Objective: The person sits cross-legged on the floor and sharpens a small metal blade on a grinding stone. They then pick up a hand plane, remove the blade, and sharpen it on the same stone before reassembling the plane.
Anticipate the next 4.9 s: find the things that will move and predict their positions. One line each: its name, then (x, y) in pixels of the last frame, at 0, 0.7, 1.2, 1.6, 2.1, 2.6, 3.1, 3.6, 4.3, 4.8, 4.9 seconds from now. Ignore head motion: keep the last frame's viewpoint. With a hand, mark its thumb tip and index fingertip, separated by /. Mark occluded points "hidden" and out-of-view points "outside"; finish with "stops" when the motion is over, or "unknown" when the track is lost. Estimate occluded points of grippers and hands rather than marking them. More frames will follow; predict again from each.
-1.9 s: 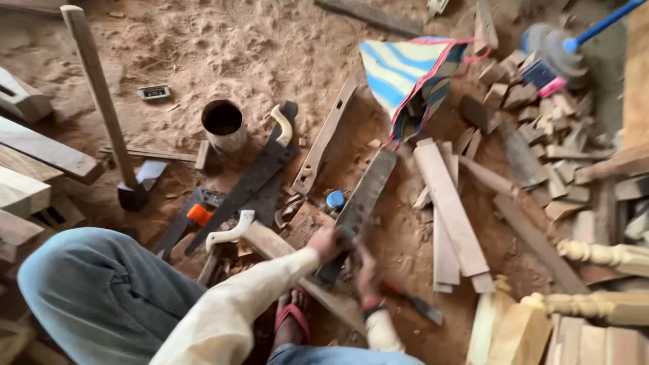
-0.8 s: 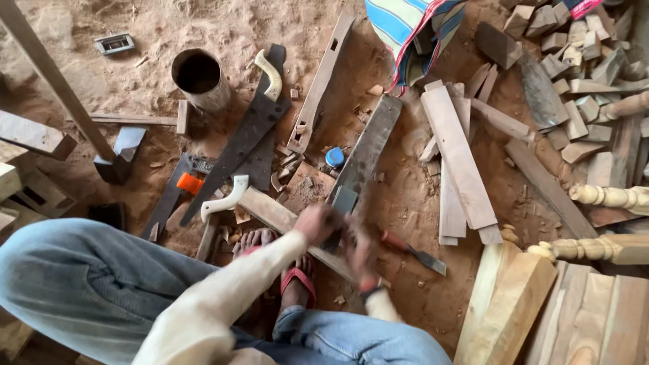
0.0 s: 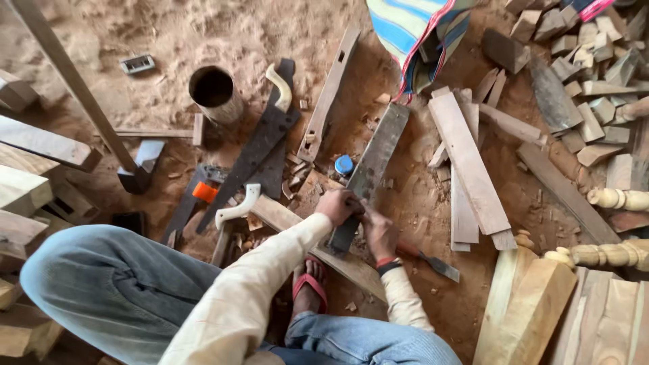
small flat metal blade: (356, 204) (346, 234) (346, 236) (355, 212) (356, 210) (356, 214) (353, 211) (352, 210) (328, 245) (329, 247) (336, 236)
left hand: (357, 207)/(354, 201) (348, 232)/(344, 230) (347, 236)/(343, 232) (353, 216)/(353, 207) (356, 211)/(355, 206) (352, 216)/(355, 210) (352, 213)/(353, 205) (351, 213)/(351, 206) (330, 241)/(330, 235) (329, 244)/(329, 237) (335, 231)/(332, 222)
right hand: (363, 216)/(364, 201) (357, 245)/(356, 227) (360, 247)/(358, 229) (362, 226)/(365, 210) (364, 221)/(364, 204) (363, 226)/(364, 209) (360, 221)/(364, 205) (356, 219)/(360, 204) (343, 254)/(342, 235) (341, 253)/(341, 236) (353, 233)/(343, 226)

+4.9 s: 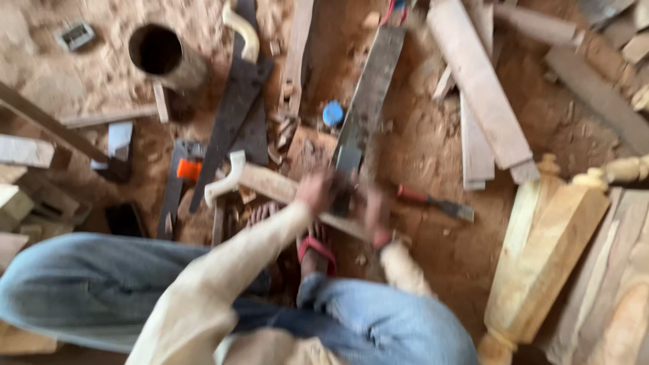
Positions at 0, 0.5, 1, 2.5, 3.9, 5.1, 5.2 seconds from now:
small flat metal blade: (344, 190) (345, 184) (349, 181) (344, 181) (338, 201) (349, 157) (344, 175)
left hand: (341, 185)/(337, 175) (344, 180)/(341, 173) (343, 178)/(343, 169) (343, 180)/(340, 171) (339, 198)/(338, 193) (346, 158)/(348, 150) (340, 174)/(341, 170)
right hand: (361, 183)/(350, 177) (355, 192)/(353, 173) (365, 180)/(354, 170) (358, 187)/(352, 168) (352, 208)/(349, 187) (355, 168)/(358, 151) (354, 181)/(354, 164)

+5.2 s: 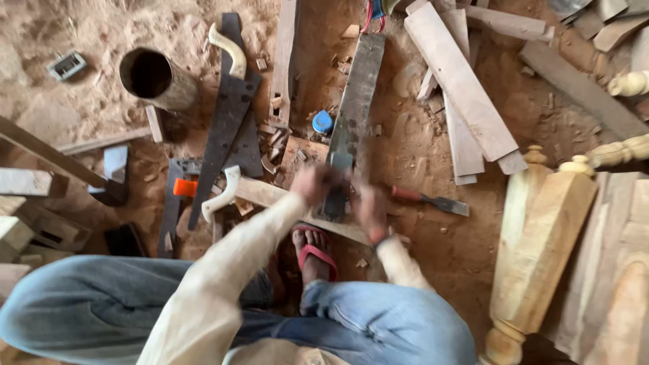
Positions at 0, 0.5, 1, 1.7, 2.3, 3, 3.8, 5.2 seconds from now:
small flat metal blade: (340, 180) (340, 184) (337, 185) (337, 197) (344, 169) (338, 194) (343, 163) (337, 179)
left hand: (336, 180)/(336, 176) (339, 182)/(338, 177) (335, 184)/(336, 181) (334, 193)/(332, 183) (344, 170)/(340, 166) (333, 192)/(337, 189) (342, 162)/(340, 156) (329, 176)/(329, 175)
right hand: (350, 185)/(348, 169) (354, 196)/(348, 176) (353, 194)/(347, 175) (348, 201)/(347, 181) (354, 180)/(352, 163) (346, 200)/(344, 185) (352, 174)/(353, 159) (342, 183)/(342, 170)

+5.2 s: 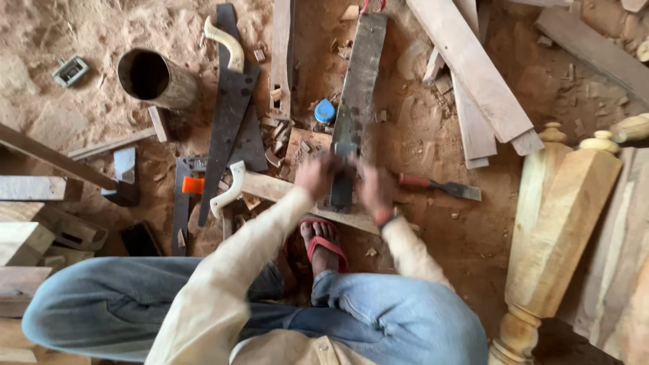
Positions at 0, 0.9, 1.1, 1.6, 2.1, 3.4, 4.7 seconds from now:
small flat metal blade: (345, 168) (338, 187) (344, 150) (343, 151) (347, 148) (347, 173) (341, 191)
left hand: (337, 166)/(337, 164) (334, 185)/(334, 179) (342, 151)/(342, 145) (341, 152)/(340, 143) (345, 149)/(340, 144) (342, 172)/(341, 166) (339, 188)/(337, 182)
right hand: (351, 172)/(349, 159) (351, 194)/(345, 177) (350, 158)/(353, 141) (348, 158)/(349, 141) (353, 153)/(354, 141) (360, 178)/(357, 162) (356, 196)/(351, 177)

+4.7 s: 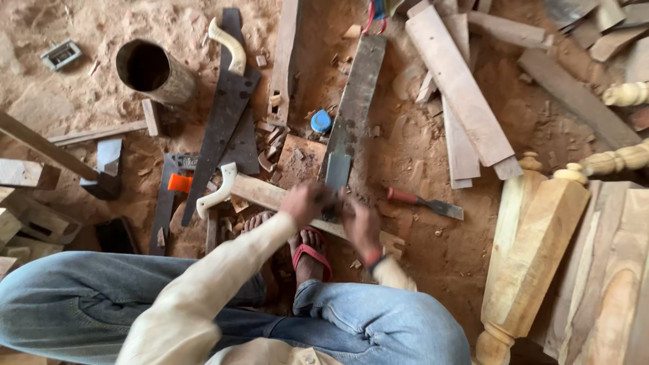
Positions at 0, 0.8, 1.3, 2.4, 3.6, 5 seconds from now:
small flat metal blade: (332, 202) (342, 162) (342, 162) (333, 184) (335, 206) (339, 170)
left hand: (330, 199)/(327, 193) (339, 164)/(337, 157) (341, 164)/(338, 159) (331, 183)/(328, 178) (335, 203)/(332, 196) (325, 173)/(330, 160)
right hand: (346, 208)/(342, 189) (347, 172)/(351, 158) (349, 169)/(352, 156) (344, 193)/(345, 175) (346, 209)/(346, 192) (337, 217)/(345, 204)

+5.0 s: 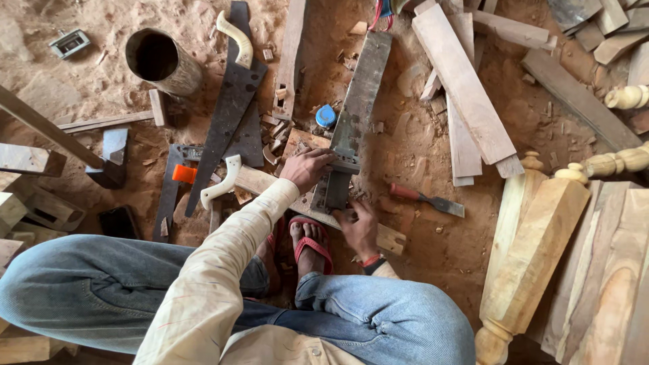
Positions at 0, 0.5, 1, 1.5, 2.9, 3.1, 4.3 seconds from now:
small flat metal blade: (343, 165) (336, 164) (334, 160) (337, 159) (339, 155) (325, 198) (336, 155)
left hand: (329, 168)/(334, 155) (325, 174)/(336, 162) (327, 166)/(338, 155) (333, 169)/(342, 156) (340, 163)/(343, 150) (323, 203)/(330, 187) (334, 165)/(338, 149)
right hand: (339, 212)/(348, 199) (344, 176)/(341, 155) (354, 171)/(344, 151) (357, 171)/(344, 152) (353, 162)/(344, 145) (344, 197)/(331, 182) (353, 163)/(343, 144)

